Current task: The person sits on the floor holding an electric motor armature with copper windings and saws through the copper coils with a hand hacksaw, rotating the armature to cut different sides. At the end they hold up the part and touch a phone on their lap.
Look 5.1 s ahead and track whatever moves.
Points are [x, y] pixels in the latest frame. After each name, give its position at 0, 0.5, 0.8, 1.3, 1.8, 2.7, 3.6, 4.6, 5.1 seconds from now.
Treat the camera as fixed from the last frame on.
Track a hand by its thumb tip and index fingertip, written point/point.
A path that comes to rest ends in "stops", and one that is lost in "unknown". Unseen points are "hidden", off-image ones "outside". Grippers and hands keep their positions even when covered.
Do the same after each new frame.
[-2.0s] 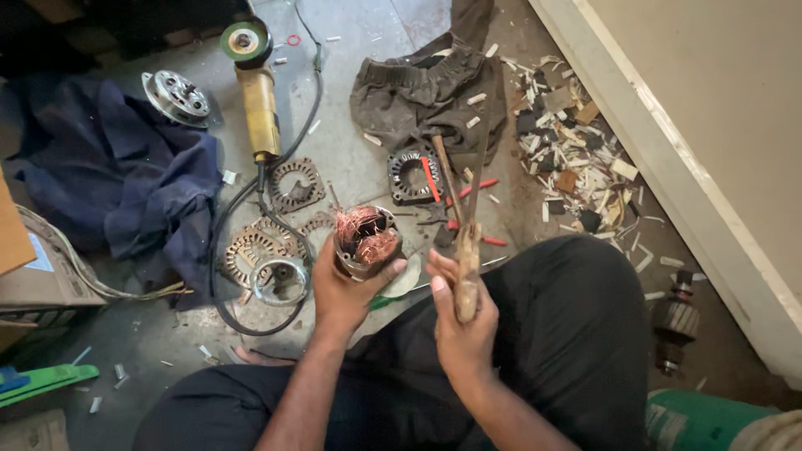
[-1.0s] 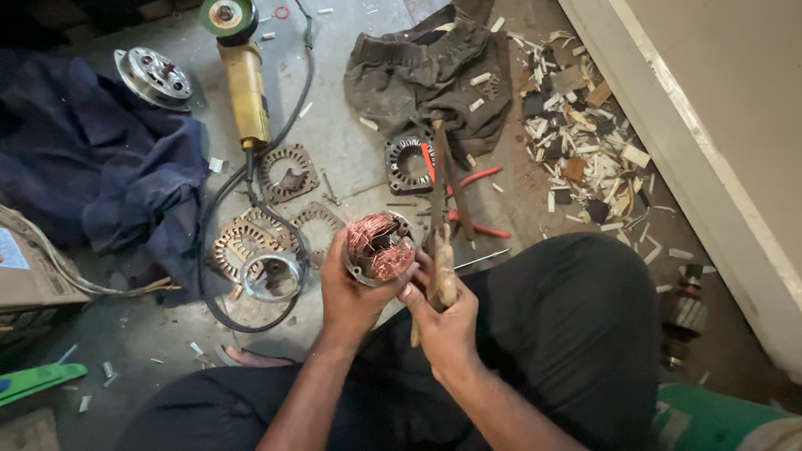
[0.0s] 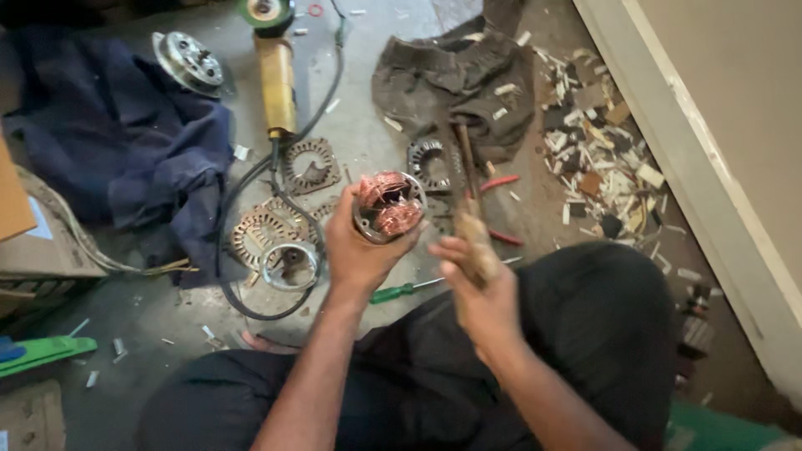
motor armature with copper windings: [388, 207] [391, 212] [391, 212] [388, 210] [386, 215] [361, 206] [378, 206] [390, 211] [388, 213]
hand saw with wooden handle: [466, 204] [435, 250] [438, 254] [443, 282] [419, 254] [429, 287] [453, 327] [403, 194] [407, 222]
left hand: [423, 224]/[385, 184] [421, 234]/[381, 189] [437, 232]/[378, 187] [433, 220]/[374, 187] [428, 228]/[375, 199] [408, 217]/[357, 187] [419, 220]/[371, 187] [425, 222]/[386, 192] [426, 221]/[378, 192]
right hand: [444, 265]/[449, 235] [514, 392]/[490, 376] [535, 410]/[502, 389] [532, 420]/[507, 411] [491, 393]/[475, 381] [505, 412]/[478, 386] [512, 422]/[504, 360] [475, 302]/[461, 238] [459, 318]/[454, 260]

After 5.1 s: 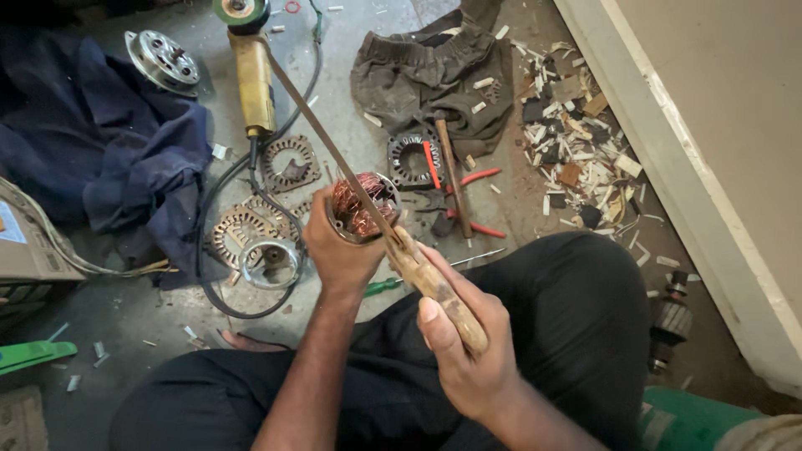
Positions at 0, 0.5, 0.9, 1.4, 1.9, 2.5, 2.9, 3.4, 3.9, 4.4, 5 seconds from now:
motor armature with copper windings: [362, 207] [356, 201] [358, 204] [364, 206] [363, 203] [356, 206] [362, 208] [393, 202] [332, 195] [347, 215] [356, 209]
hand saw with wooden handle: [375, 214] [433, 327] [422, 217] [363, 198] [423, 290] [374, 181] [364, 198] [447, 287] [465, 239] [354, 183] [353, 199]
left hand: [400, 214]/[351, 186] [400, 212]/[351, 183] [401, 219]/[352, 186] [394, 206]/[348, 189] [405, 215]/[351, 185] [397, 217]/[345, 188] [394, 210]/[355, 189] [429, 218]/[379, 186] [376, 208]/[317, 176] [385, 220]/[344, 193] [389, 212]/[343, 189]
right hand: [427, 308]/[424, 251] [483, 414]/[472, 349] [522, 354]/[492, 271] [420, 290]/[415, 238] [490, 400]/[488, 334] [457, 298]/[439, 235] [416, 283]/[410, 234] [495, 392]/[496, 325] [575, 393]/[534, 296] [417, 270]/[404, 218] [405, 282]/[401, 230]

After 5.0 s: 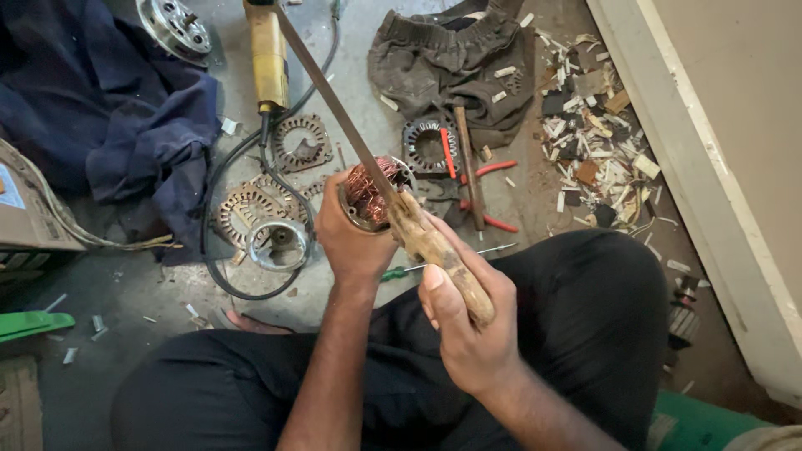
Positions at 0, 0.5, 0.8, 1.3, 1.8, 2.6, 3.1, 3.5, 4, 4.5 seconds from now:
motor armature with copper windings: [375, 193] [376, 198] [381, 201] [417, 205] [377, 200] [376, 198] [399, 209] [405, 196] [375, 195] [382, 200]
hand saw with wooden handle: [380, 180] [381, 190] [388, 198] [471, 297] [462, 204] [387, 199] [453, 295] [489, 238] [382, 183] [394, 194]
left hand: [409, 198]/[364, 170] [408, 194]/[356, 172] [416, 201]/[363, 179] [453, 206]/[399, 181] [421, 213]/[357, 178] [411, 192]/[361, 174] [444, 223]/[381, 187] [450, 207]/[392, 175] [412, 192]/[359, 172] [412, 197]/[362, 176]
right hand: [431, 271]/[426, 216] [429, 283]/[428, 223] [442, 296]/[438, 234] [523, 395]/[526, 334] [554, 350]/[523, 256] [431, 285]/[429, 229] [496, 399]/[507, 333] [570, 411]/[564, 306] [441, 274]/[433, 219] [446, 289]/[441, 234]

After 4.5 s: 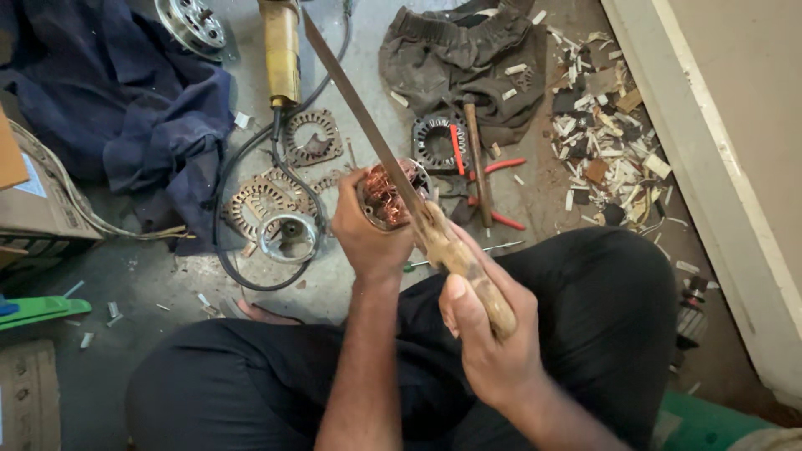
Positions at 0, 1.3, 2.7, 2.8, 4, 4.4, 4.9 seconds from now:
motor armature with copper windings: [392, 194] [375, 186] [367, 171] [372, 177] [383, 189] stops
hand saw with wooden handle: [405, 188] [368, 175] [415, 246] [426, 267] [392, 179] [393, 179] [388, 173]
left hand: [421, 192]/[373, 170] [402, 183]/[361, 166] [421, 187]/[350, 154] [427, 190]/[362, 157] [418, 187]/[363, 167] [420, 188]/[368, 167] [413, 183]/[368, 166]
right hand: [454, 282]/[450, 228] [420, 266]/[417, 208] [464, 360]/[465, 292] [473, 378]/[478, 308] [444, 271]/[440, 215] [440, 269]/[437, 211] [431, 254]/[430, 200]

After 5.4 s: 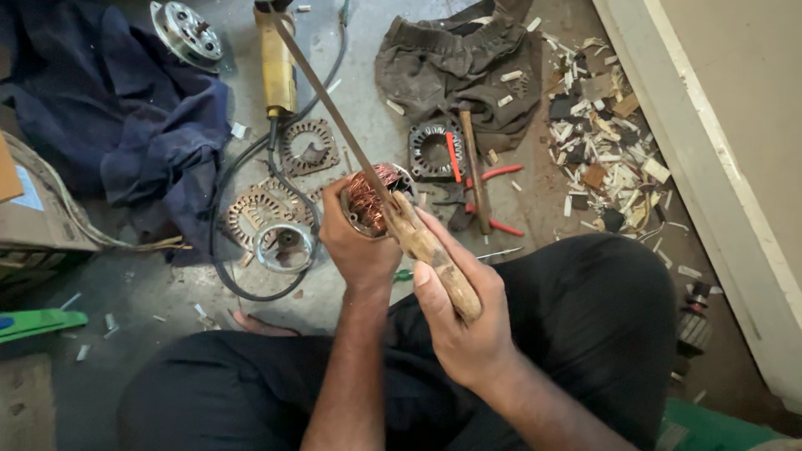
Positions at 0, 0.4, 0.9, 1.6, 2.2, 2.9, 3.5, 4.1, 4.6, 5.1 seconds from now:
motor armature with copper windings: [377, 200] [377, 201] [376, 199] [403, 195] [378, 201] stops
hand saw with wooden handle: [373, 182] [375, 182] [380, 185] [423, 182] [389, 189] [382, 190] [380, 183] [390, 192] stops
left hand: [407, 196]/[358, 179] [404, 195]/[357, 178] [403, 195]/[355, 178] [438, 196]/[394, 174] [408, 199]/[364, 178] [412, 202]/[365, 174] [414, 205]/[361, 176] [414, 197]/[363, 172] stops
right hand: [419, 266]/[421, 211] [419, 265]/[421, 210] [419, 270]/[421, 215] [460, 270]/[457, 220] [424, 278]/[426, 223] [414, 293]/[421, 215] [426, 292]/[425, 224] [444, 286]/[444, 215] [437, 279]/[437, 213] [428, 275]/[432, 210]

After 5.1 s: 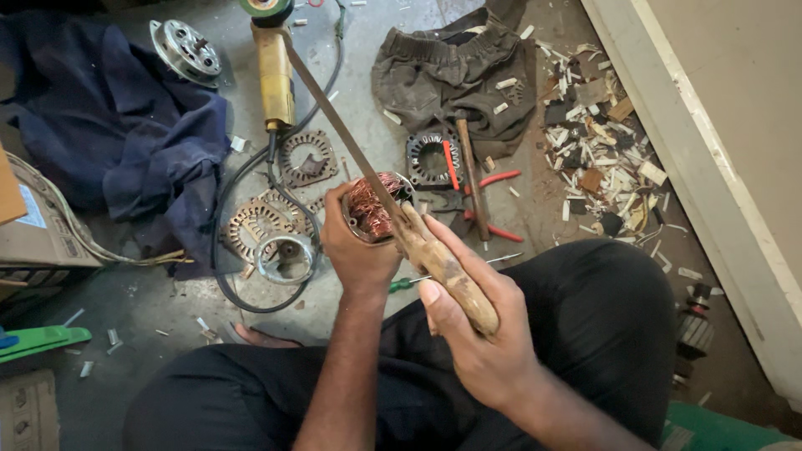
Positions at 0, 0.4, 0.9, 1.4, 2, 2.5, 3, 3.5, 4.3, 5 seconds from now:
hand saw with wooden handle: [387, 203] [386, 202] [435, 323] [460, 251] [387, 207] [382, 217] stops
right hand: [427, 287]/[430, 222] [425, 286]/[427, 224] [467, 419]/[466, 345] [532, 403]/[551, 314] [432, 298]/[436, 243] [418, 315]/[434, 249] [424, 308]/[438, 236] stops

